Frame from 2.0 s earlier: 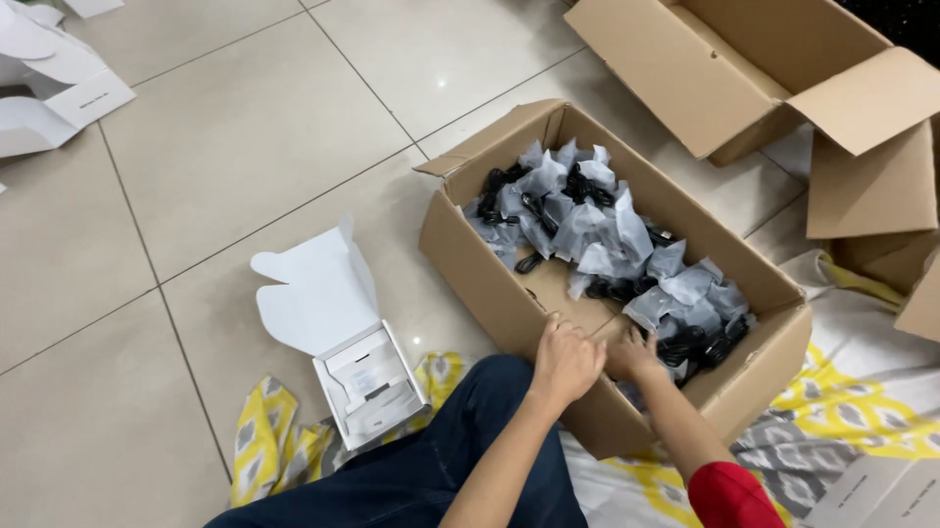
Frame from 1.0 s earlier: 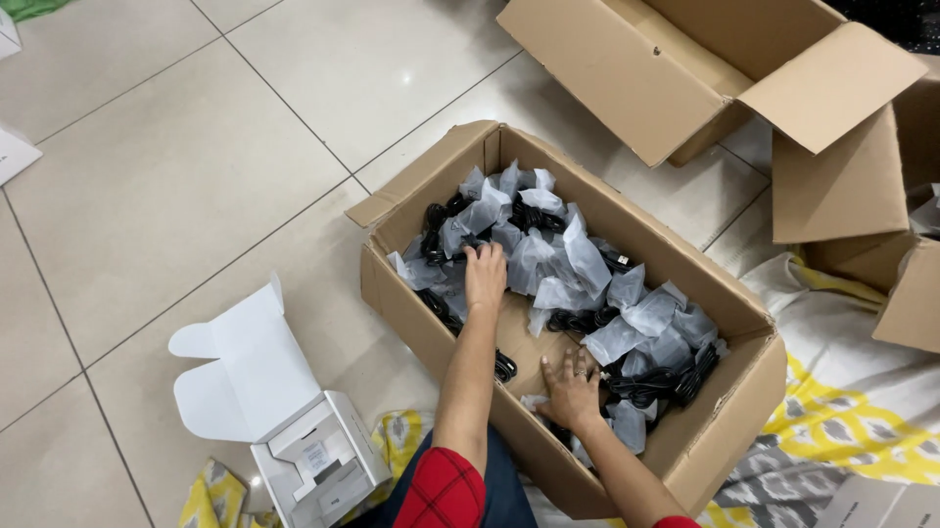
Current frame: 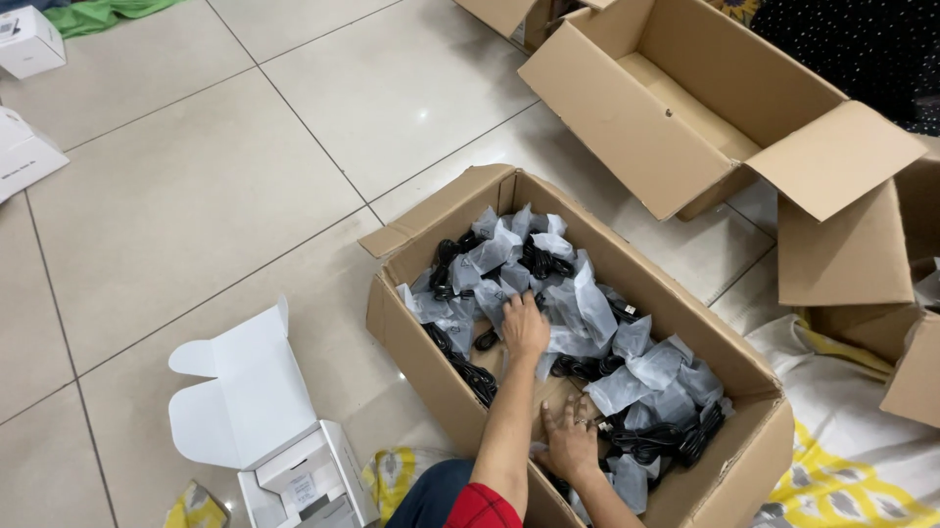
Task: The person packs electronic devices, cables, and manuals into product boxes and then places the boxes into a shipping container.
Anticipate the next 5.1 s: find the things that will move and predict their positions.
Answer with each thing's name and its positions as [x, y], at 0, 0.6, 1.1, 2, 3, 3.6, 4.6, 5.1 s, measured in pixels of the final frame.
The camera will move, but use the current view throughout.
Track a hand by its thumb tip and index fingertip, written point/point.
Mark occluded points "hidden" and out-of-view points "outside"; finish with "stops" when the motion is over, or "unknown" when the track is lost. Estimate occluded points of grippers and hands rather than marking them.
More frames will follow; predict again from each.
adapter in translucent plastic bag: hidden hidden hidden outside outside outside [437, 522] [541, 449]
small white wrapper scrap: hidden hidden hidden hidden [390, 526] [372, 497] hidden hidden
left hand: [538, 311]/[527, 295] [557, 327]/[530, 307] [531, 325]/[521, 312] outside outside outside [405, 524]/[423, 499] [507, 462]/[501, 439]
right hand: [534, 453]/[545, 401] [536, 451]/[546, 399] [557, 442]/[557, 403] outside [381, 494]/[360, 497] [367, 496]/[360, 444] [593, 380]/[595, 343] [529, 452]/[520, 410]

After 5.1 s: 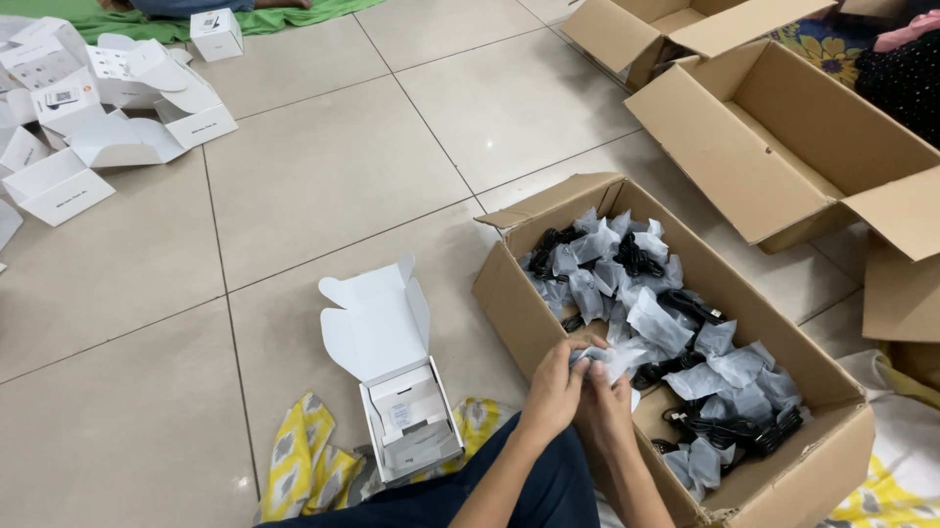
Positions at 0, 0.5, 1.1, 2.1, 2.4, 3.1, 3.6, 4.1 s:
coiled black USB cable: [424, 453] [366, 461] [366, 450] [356, 425] [354, 420] [403, 405] [405, 392] [405, 392]
adapter in translucent plastic bag: [609, 361] [486, 378] [478, 384] [472, 368] [475, 366] [492, 369] [464, 364] [441, 378]
left hand: [585, 360]/[581, 345] [366, 396]/[355, 400] [351, 410]/[346, 420] [354, 417]/[354, 410] [357, 419]/[362, 414] [385, 407]/[386, 389] [400, 417]/[395, 396] [440, 407]/[420, 352]
right hand: [598, 364]/[590, 340] [481, 378]/[472, 369] [468, 393]/[464, 383] [463, 385]/[462, 382] [464, 379]/[465, 372] [485, 382]/[476, 389] [456, 388]/[460, 386] [447, 399]/[438, 387]

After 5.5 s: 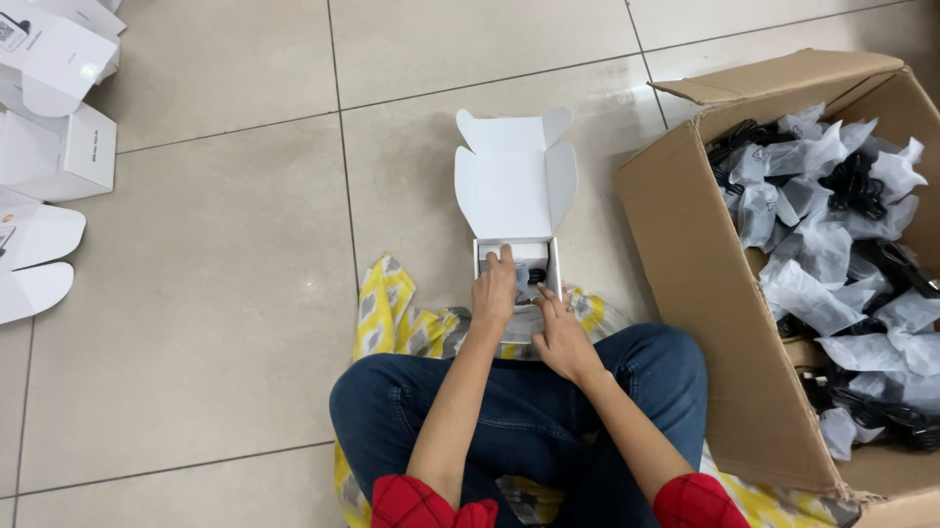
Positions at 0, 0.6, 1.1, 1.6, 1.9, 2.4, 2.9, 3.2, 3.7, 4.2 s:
white product box with hinged lid: [515, 264] [515, 264] [505, 273] [503, 268] [506, 262] [524, 282] [520, 286] [519, 282] [502, 281] [498, 278]
left hand: [514, 288]/[507, 259] [510, 310]/[511, 306] [517, 281]/[514, 256] [511, 270]/[494, 247] [493, 230]/[460, 208] [517, 312]/[489, 299] [506, 344]/[480, 317] [506, 287]/[489, 295] [470, 254]/[431, 227] [476, 224]/[461, 218]
right hand: [539, 334]/[536, 299] [535, 328]/[573, 269] [532, 331]/[551, 270] [529, 329]/[550, 270] [528, 325]/[555, 268] [546, 283]/[549, 274] [578, 291]/[576, 274] [592, 225]/[584, 208] [540, 252]/[548, 231] [543, 221]/[538, 220]

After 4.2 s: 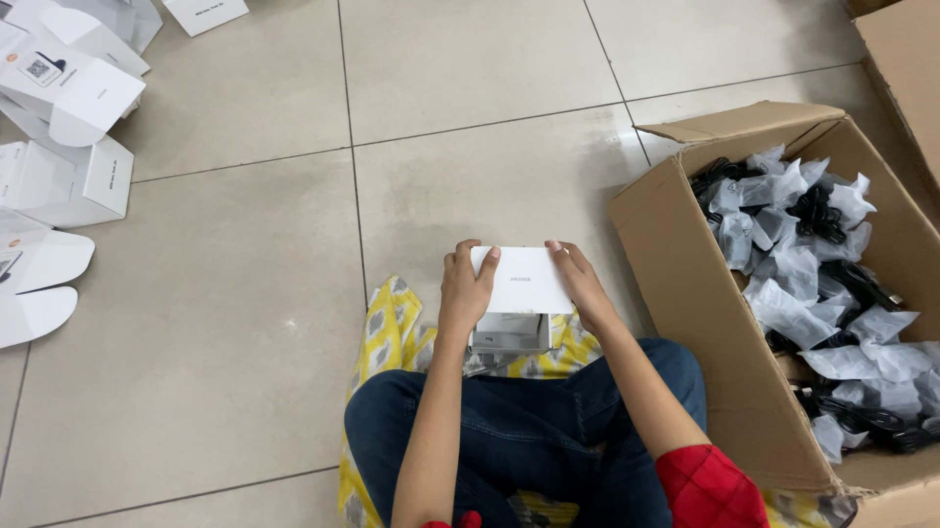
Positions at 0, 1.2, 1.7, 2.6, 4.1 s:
left hand: [495, 247]/[477, 244] [502, 333]/[476, 324] [519, 352]/[508, 331] [520, 369]/[479, 329] [501, 314]/[482, 324]
right hand: [556, 244]/[548, 245] [542, 324]/[553, 326] [542, 332]/[552, 324] [533, 361]/[557, 323] [563, 322]/[565, 324]

